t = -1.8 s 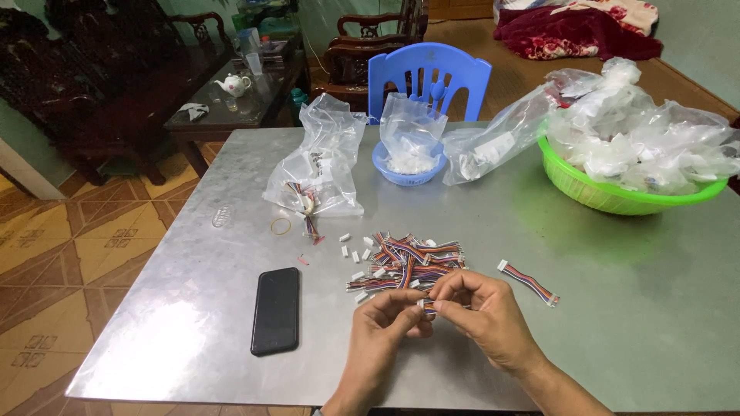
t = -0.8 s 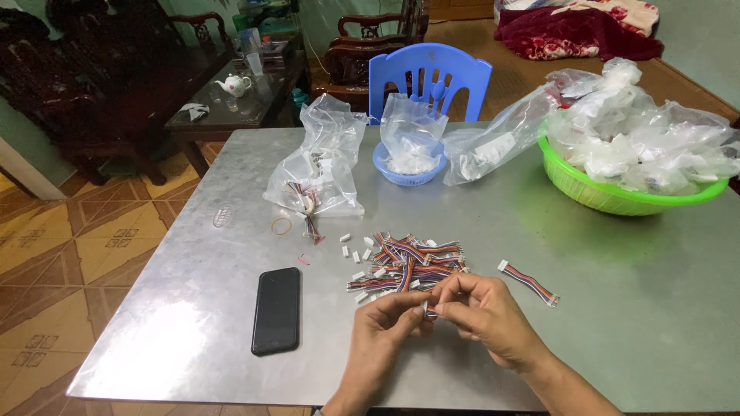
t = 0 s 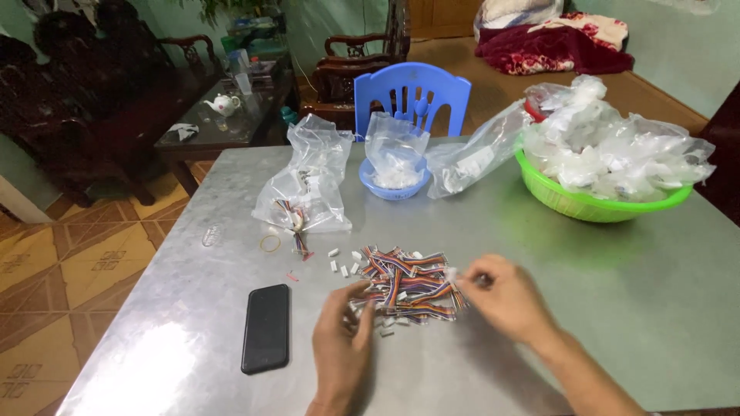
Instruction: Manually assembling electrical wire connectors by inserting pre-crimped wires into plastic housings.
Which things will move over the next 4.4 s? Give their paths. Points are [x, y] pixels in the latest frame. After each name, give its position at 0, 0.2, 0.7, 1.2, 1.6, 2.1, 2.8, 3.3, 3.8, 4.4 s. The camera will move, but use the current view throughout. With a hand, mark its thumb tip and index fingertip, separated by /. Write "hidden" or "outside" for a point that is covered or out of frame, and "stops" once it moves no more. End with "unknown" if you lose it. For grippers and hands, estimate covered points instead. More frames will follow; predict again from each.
multicolored wire bundle with white connector: [465, 281] [498, 279] [513, 291] stops
multicolored crimped wire bundle: [423, 311] [423, 311] [414, 311] [426, 302] [427, 294] [422, 302] [423, 313] [415, 308] [428, 313] [446, 295]
left hand: [371, 307]/[372, 286] [365, 315]/[372, 302] [380, 320]/[391, 304] [392, 326]/[397, 305] [428, 332]/[422, 325] [423, 334]/[425, 331] [428, 335]/[423, 336] [411, 319]/[415, 326] [421, 328]/[422, 335] [412, 337]/[413, 323]
right hand: [458, 279]/[467, 292] [501, 269]/[512, 282] [437, 319]/[436, 313] [439, 314]/[446, 312] [423, 311]/[433, 308] [413, 320]/[419, 328] [417, 307]/[426, 308] [418, 309]/[425, 321] [418, 303]/[416, 305] [436, 285]/[436, 288]

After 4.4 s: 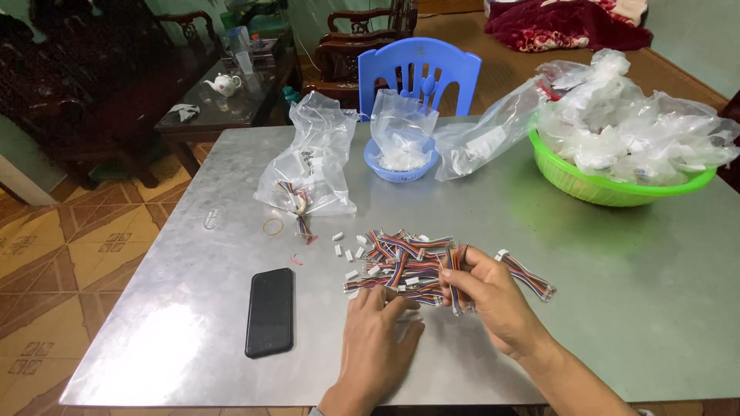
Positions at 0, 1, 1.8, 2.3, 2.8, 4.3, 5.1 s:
multicolored crimped wire bundle: [453, 281] [444, 291] [443, 293] stops
left hand: [417, 322]/[418, 308] [405, 294]/[401, 289] [407, 298]/[413, 281] [408, 298]/[413, 281] [409, 300]/[412, 283] [414, 305]/[415, 290] [413, 309]/[414, 293]
right hand: [443, 270]/[442, 274] [425, 298]/[429, 303] [428, 301]/[429, 306] [428, 300]/[425, 304] [425, 302]/[427, 305] [429, 306]/[436, 308] [422, 307]/[425, 307]

